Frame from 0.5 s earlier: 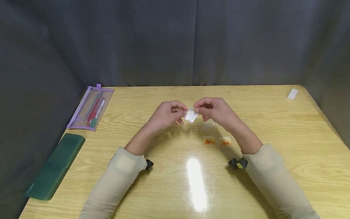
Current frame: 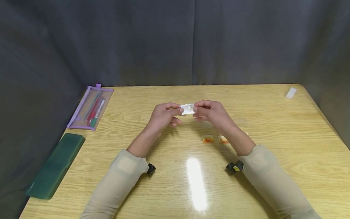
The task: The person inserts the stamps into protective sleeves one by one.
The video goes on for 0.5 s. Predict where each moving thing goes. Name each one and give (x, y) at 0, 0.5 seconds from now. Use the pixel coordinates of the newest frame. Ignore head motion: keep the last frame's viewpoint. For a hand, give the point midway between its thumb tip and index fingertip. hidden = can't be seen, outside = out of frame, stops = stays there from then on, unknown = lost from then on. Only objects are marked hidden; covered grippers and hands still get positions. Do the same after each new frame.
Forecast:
left hand: (184, 109) (176, 106)

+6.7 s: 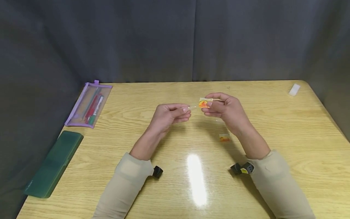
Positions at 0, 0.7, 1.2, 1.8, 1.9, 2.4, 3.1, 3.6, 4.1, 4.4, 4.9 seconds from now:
orange and yellow stamp: (205, 103) (205, 101) (204, 101) (201, 107) (201, 107) (201, 110) (198, 110) stops
right hand: (206, 101) (205, 100) (205, 102) (203, 106) (203, 108) stops

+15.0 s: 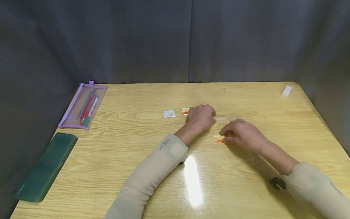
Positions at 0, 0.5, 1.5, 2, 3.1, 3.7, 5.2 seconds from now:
orange and yellow stamp: (220, 139) (219, 138) (205, 104) stops
clear plastic stamp sleeve: (220, 119) (220, 118) (190, 104) (187, 108) (188, 105) (188, 107) (190, 107)
left hand: (214, 118) (211, 119) (188, 107) (186, 110) (187, 106) (189, 110) (190, 107)
right hand: (220, 137) (221, 135) (206, 104) stops

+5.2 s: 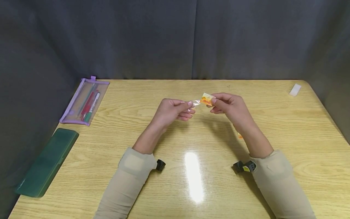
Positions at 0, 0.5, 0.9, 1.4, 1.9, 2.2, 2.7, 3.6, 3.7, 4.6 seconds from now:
orange and yellow stamp: (208, 100) (205, 104) (204, 107) (202, 111) (201, 108) (200, 109) (200, 109) (198, 110) (198, 110) (199, 105)
right hand: (208, 100) (206, 103) (207, 106) (204, 109) (206, 107) (204, 107) (204, 107) (203, 109) (202, 109) (205, 104)

